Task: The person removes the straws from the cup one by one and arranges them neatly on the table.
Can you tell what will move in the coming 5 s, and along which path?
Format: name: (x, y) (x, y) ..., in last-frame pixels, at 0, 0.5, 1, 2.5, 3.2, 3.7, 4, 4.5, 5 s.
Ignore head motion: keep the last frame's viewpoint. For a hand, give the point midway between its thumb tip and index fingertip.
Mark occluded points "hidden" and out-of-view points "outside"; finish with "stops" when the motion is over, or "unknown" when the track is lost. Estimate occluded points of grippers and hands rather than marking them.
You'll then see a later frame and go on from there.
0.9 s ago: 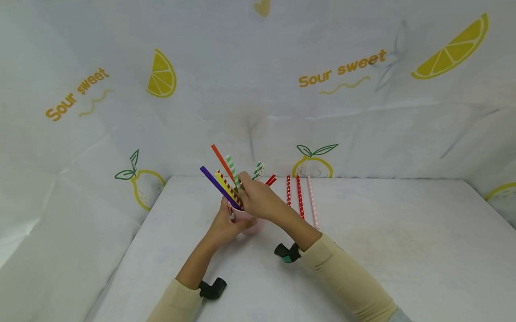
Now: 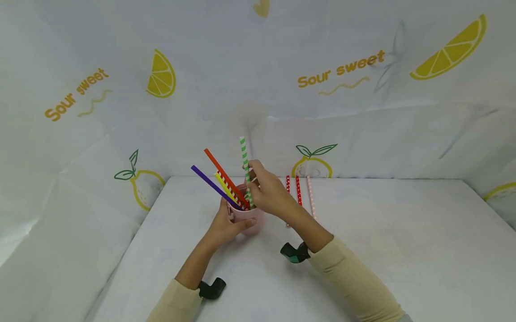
light green and white striped straw: (247, 172) (253, 168) (267, 164) (325, 164) (328, 181) (326, 193) (327, 194) (326, 198) (326, 200)
right hand: (251, 177) (256, 171) (270, 167) (329, 163) (333, 180) (331, 190) (331, 191) (331, 195) (332, 196)

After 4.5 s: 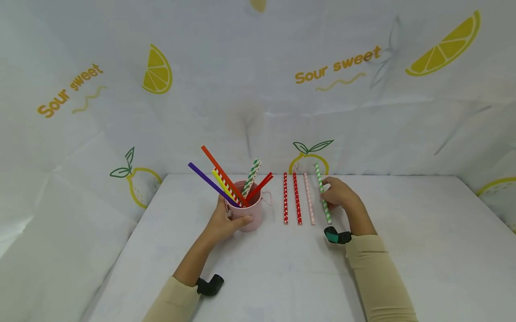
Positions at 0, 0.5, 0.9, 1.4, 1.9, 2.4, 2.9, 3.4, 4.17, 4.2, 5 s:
right hand: (328, 191) (329, 193) (329, 194) (333, 179) (311, 159) (248, 188) (235, 195) stops

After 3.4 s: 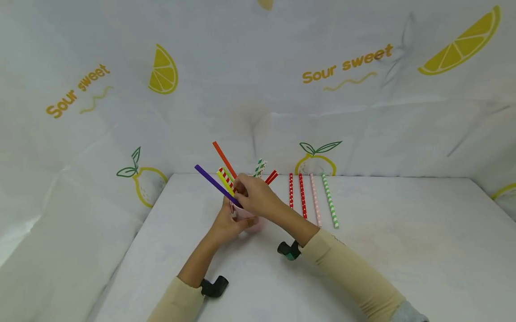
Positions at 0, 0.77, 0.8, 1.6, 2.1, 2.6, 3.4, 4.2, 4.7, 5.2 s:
red and white striped straw: (231, 185) (233, 186) (233, 186) (236, 189) (234, 186) (237, 178) (245, 171) (275, 160) (298, 162) (315, 170)
right hand: (240, 194) (240, 197) (240, 197) (241, 196) (241, 195) (242, 184) (250, 172) (276, 157) (300, 160) (319, 166)

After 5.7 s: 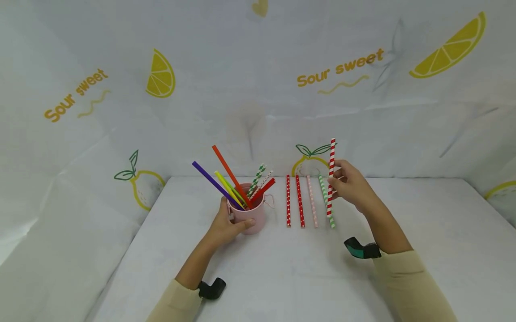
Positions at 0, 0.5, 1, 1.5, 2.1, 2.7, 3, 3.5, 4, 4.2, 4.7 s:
red and white striped straw: (331, 178) (339, 185) (341, 191) (343, 197) (343, 200) (342, 201) stops
right hand: (335, 171) (343, 177) (345, 184) (345, 190) (347, 195) (347, 195) (347, 197) (347, 193) (330, 174) (301, 174) (248, 190)

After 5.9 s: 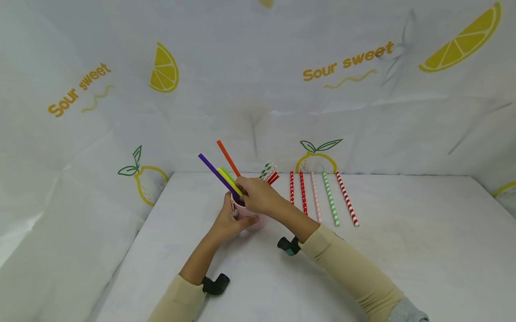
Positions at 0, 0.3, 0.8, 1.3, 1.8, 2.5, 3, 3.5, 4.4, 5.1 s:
yellow straw: (233, 185) (233, 182) (237, 172) (253, 163) (274, 155) (321, 158) (347, 166) (360, 179) (364, 196) (363, 198)
right hand: (244, 197) (242, 189) (242, 176) (254, 163) (275, 154) (323, 153) (351, 157) (364, 171) (368, 193) (367, 195)

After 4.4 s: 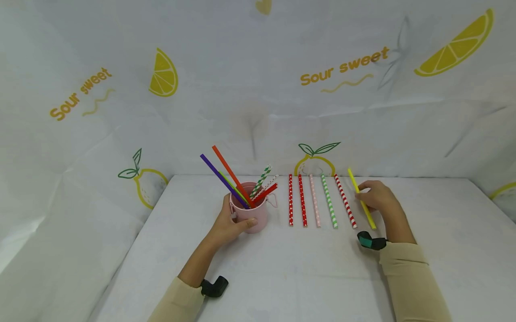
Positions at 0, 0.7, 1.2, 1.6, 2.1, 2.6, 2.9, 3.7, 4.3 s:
right hand: (366, 195) (365, 197) (365, 198) (365, 198) (365, 191) (355, 170) (338, 161) (245, 202) (243, 198)

